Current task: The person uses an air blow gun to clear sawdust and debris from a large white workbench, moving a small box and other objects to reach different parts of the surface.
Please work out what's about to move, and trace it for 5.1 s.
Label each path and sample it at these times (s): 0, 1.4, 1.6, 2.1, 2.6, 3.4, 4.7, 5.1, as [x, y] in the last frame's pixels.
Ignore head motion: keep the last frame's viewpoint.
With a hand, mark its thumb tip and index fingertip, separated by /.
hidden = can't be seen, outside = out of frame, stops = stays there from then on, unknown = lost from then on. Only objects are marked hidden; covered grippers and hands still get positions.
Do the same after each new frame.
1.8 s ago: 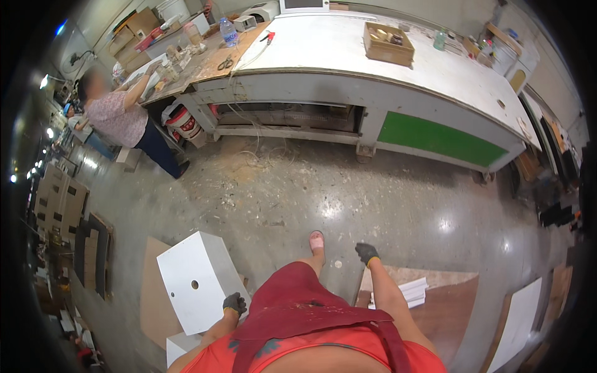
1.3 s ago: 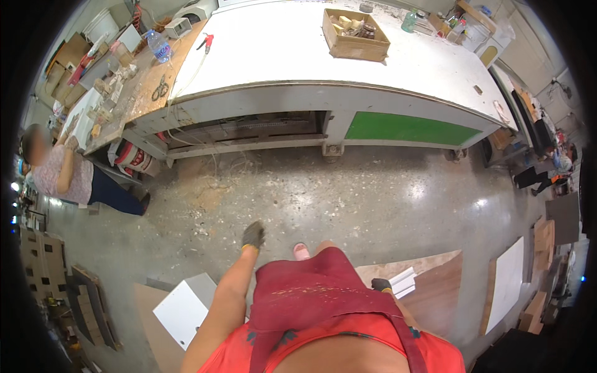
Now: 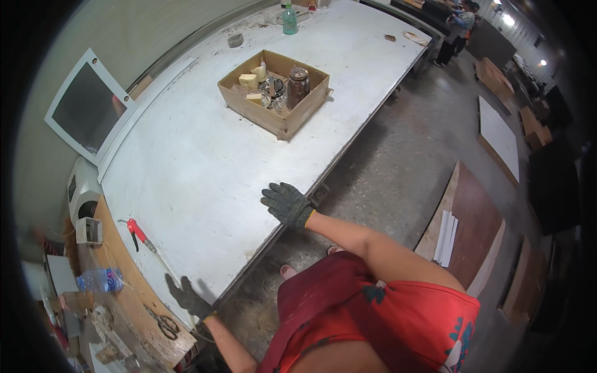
red air blow gun with hose: [137, 231] [195, 235] [208, 231] [187, 274] [205, 320] [167, 258] [139, 242] [119, 207]
left hand: [183, 280]/[168, 277] [232, 279]/[227, 268] [256, 282]/[253, 276] [219, 306]/[208, 304] [187, 321]/[175, 318] [188, 320]/[178, 317] [163, 276]/[151, 274] [164, 284]/[153, 279]
right hand: [272, 211]/[264, 200] [242, 229]/[241, 204] [219, 258]/[214, 234] [208, 291]/[191, 277] [224, 312]/[207, 303] [183, 259]/[175, 250] [150, 246]/[140, 232] [125, 211]/[124, 200]

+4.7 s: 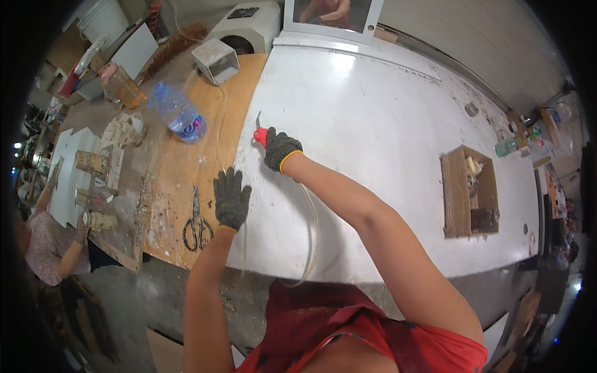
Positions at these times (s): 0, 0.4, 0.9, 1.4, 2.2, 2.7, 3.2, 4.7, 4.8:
red air blow gun with hose: [261, 137] [271, 83] [345, 77] [374, 93] [405, 114] [385, 143] [406, 175] [424, 203] [395, 198]
left hand: [246, 190]/[237, 174] [240, 197]/[234, 180] [235, 196]/[232, 181] [234, 195]/[233, 179] [236, 192]/[234, 177] [233, 191]/[232, 176] stops
right hand: [269, 155]/[272, 132] [275, 95]/[283, 86] [347, 86]/[355, 79] [370, 99]/[383, 95] [401, 122]/[414, 115] [390, 158]/[398, 140] [407, 192]/[419, 175] [420, 218]/[433, 202] [396, 210]/[407, 192]

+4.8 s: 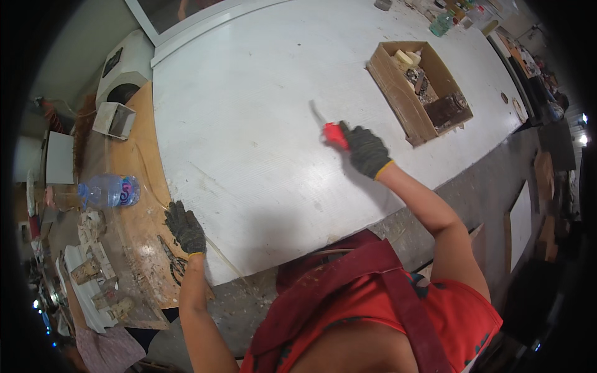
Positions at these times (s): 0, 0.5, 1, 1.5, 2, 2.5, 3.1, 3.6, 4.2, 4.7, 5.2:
red air blow gun with hose: [335, 135] [324, 60] [194, 72] [234, 29] [315, 21] [348, 36] [340, 43] [331, 131] [330, 123] [335, 124] [338, 118]
left hand: [187, 213]/[179, 203] [191, 215]/[182, 204] [190, 219]/[182, 207] [190, 221]/[182, 207] [190, 222]/[180, 209] [193, 221]/[184, 209] [193, 217]/[184, 205] [239, 261]/[246, 243] outside outside/[342, 372] outside/[346, 371]
right hand: [343, 147]/[345, 123] [325, 72]/[336, 57] [203, 80]/[207, 67] [238, 39]/[245, 30] [317, 30]/[309, 22] [344, 41]/[356, 38] [345, 54]/[349, 42] [348, 140]/[341, 117] [341, 129]/[325, 120] [334, 131]/[343, 117] [343, 125]/[347, 109]

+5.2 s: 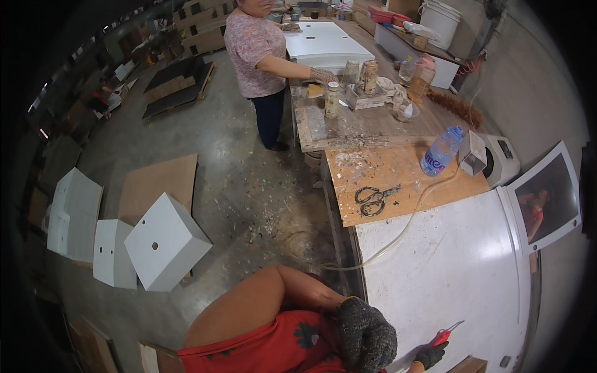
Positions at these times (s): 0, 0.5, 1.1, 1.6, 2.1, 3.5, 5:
red air blow gun with hose: [441, 338] [442, 338] [418, 330] outside outside hidden outside
left hand: [353, 364]/outside [385, 349]/[397, 357] [415, 344]/[429, 344] outside [386, 353]/[410, 346] [377, 351]/[394, 348] [376, 347]/[384, 346]
right hand: [436, 341]/[446, 344] [433, 348]/[446, 343] [399, 329]/[406, 318] [405, 365]/[421, 355] [404, 356]/[435, 358] outside outside

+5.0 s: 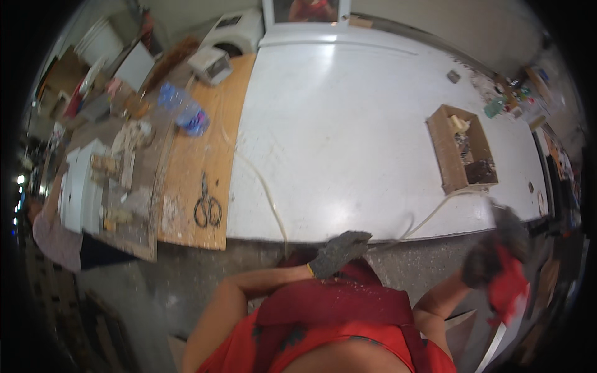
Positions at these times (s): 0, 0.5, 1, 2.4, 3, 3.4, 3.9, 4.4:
red air blow gun with hose: [506, 284] [513, 278] [519, 271] [481, 187] [417, 229] [430, 221] [448, 226] [468, 171]
left hand: [361, 248]/[365, 236] [361, 254]/[363, 242] [364, 253]/[366, 235] [449, 229]/[446, 220] [444, 149]/[435, 138] [439, 149]/[437, 136] [428, 147]/[428, 130] [429, 155]/[423, 134]

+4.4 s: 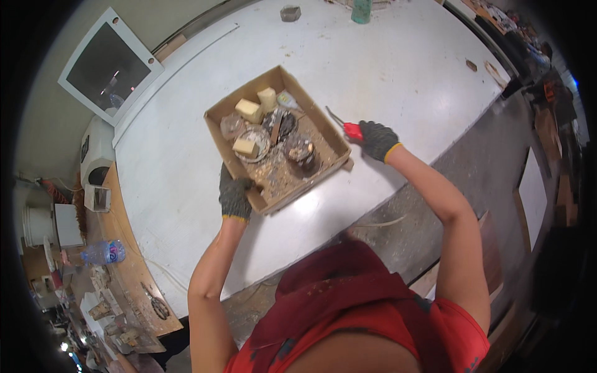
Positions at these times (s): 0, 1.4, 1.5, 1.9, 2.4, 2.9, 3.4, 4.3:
red air blow gun with hose: [353, 131] [263, 67] [265, 66] [308, 61] [318, 30] [293, 32] [326, 42] [382, 83]
left hand: [249, 182]/[237, 156] [254, 184]/[238, 170] [255, 185]/[239, 171] [257, 180]/[236, 162] [253, 183]/[237, 159] [252, 183]/[234, 162] [252, 186]/[237, 167] [239, 183]/[231, 164]
right hand: [353, 142]/[364, 133] [272, 74]/[272, 72] [274, 73]/[275, 71] [313, 69]/[317, 65] [328, 36]/[331, 36] [298, 41]/[296, 38] [330, 49]/[332, 46] [388, 90]/[390, 86]

